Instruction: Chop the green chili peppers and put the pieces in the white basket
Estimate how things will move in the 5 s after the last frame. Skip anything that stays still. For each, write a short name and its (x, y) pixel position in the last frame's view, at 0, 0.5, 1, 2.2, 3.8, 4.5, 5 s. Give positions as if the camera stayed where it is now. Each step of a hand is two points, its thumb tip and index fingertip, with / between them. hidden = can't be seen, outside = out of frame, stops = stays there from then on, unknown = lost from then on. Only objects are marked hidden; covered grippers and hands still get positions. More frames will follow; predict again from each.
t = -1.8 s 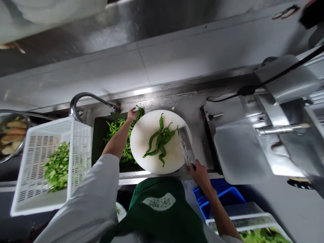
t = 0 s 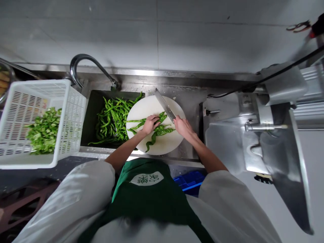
steel cleaver: (166, 107) (158, 105) (182, 116) (184, 131) (173, 132) (168, 122) (173, 125)
left hand: (160, 122)/(161, 120) (160, 123)/(161, 121) (168, 129)/(167, 128) (167, 119)/(165, 112) (76, 180)/(75, 178) (157, 135)/(162, 125) (165, 130)/(159, 115)
right hand: (175, 120)/(176, 119) (168, 115)/(170, 116) (186, 131)/(188, 133) (188, 148)/(190, 148) (175, 146)/(179, 143) (176, 138)/(175, 133) (180, 144)/(178, 139)

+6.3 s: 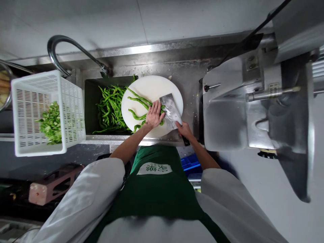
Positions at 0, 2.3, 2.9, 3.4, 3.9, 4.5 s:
steel cleaver: (172, 111) hidden (157, 122) (153, 121) (149, 121) (149, 117)
left hand: (164, 114)/(160, 104) (149, 110)/(151, 101) (148, 113)/(148, 103) (148, 113)/(147, 102) (140, 104)/(143, 96) (139, 116)/(138, 106)

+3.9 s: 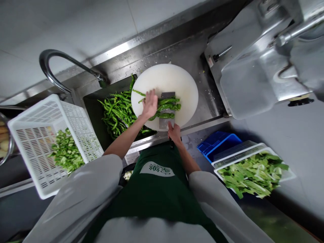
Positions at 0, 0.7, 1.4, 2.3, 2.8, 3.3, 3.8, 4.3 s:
steel cleaver: (168, 112) (166, 108) (178, 109) (173, 107) (169, 107) (164, 102) (161, 100) (157, 96)
bunch of green chili peppers: (162, 107) (162, 107) (162, 107) (162, 107) (170, 102) (166, 99) (161, 98) (160, 97)
left hand: (157, 95)/(154, 88) (156, 110)/(151, 100) (170, 108)/(165, 97) (164, 107)/(156, 97) (161, 108)/(153, 97) (158, 110)/(151, 99) (157, 109)/(149, 98) (153, 107)/(149, 99)
right hand: (168, 120)/(168, 127) (168, 122)/(171, 127) (179, 121)/(182, 128) (173, 120)/(176, 125) (169, 118)/(171, 124) (165, 117)/(166, 123) (163, 116)/(165, 121) (161, 114)/(163, 117)

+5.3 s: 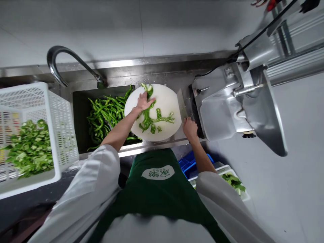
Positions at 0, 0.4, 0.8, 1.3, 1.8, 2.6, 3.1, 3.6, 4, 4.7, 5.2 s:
steel cleaver: (182, 106) (173, 105) (179, 106) (178, 105) (174, 103) (166, 102) (161, 104) (158, 106) (157, 104) (153, 106) (149, 108)
bunch of green chili peppers: (151, 113) (159, 116) (158, 115) (159, 115) (158, 116) stops
left hand: (152, 97)/(144, 91) (165, 126)/(166, 106) (168, 119)/(164, 103) (170, 113)/(164, 102) (167, 115)/(164, 103) (164, 116)/(157, 105) (162, 119)/(156, 108) (158, 125)/(148, 109) (154, 118)/(149, 109) (154, 119)/(148, 109) (150, 118)/(145, 111)
right hand: (187, 119)/(188, 120) (179, 121)/(179, 121) (184, 119)/(184, 120) (183, 119)/(182, 119) (180, 120)/(179, 120) (171, 114)/(170, 115) (168, 118)/(168, 118) (167, 119)/(167, 119) (166, 117)/(166, 117) (163, 118)/(164, 117) (161, 118)/(162, 117)

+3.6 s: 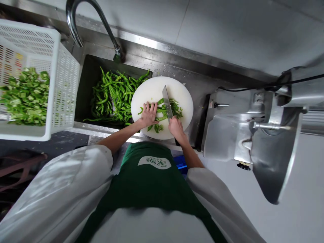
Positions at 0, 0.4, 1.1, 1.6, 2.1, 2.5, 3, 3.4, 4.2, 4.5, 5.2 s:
steel cleaver: (168, 103) (167, 101) (162, 101) (158, 102) (157, 101) (155, 101) (156, 106) (152, 104) (146, 108) (146, 107) (150, 108)
left hand: (159, 121)/(156, 102) (159, 114)/(157, 102) (158, 114)/(155, 102) (154, 112)/(152, 103) (152, 113)/(148, 103) (156, 121)/(156, 112) (152, 121)/(150, 111) (150, 117)/(149, 108) (143, 115)/(138, 106) (138, 116)/(131, 107) (144, 122)/(143, 117)
right hand: (171, 120)/(172, 120) (171, 117)/(171, 117) (168, 117)/(169, 116) (166, 117)/(167, 116) (166, 116)/(167, 116) (162, 113)/(163, 114) (166, 121)/(167, 121) (160, 119)/(162, 119) (155, 123)/(156, 122) (154, 121)/(155, 121) (158, 122)/(160, 122)

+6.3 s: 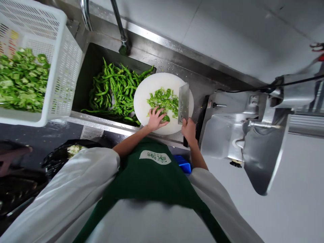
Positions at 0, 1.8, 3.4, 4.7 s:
steel cleaver: (184, 105) hidden (28, 77) (182, 109)
bunch of green chili peppers: (164, 103) (170, 100) (133, 93) (166, 97)
left hand: (168, 121)/(167, 114) (178, 115)/(173, 102) (10, 81)/(16, 82) (164, 102)/(166, 90)

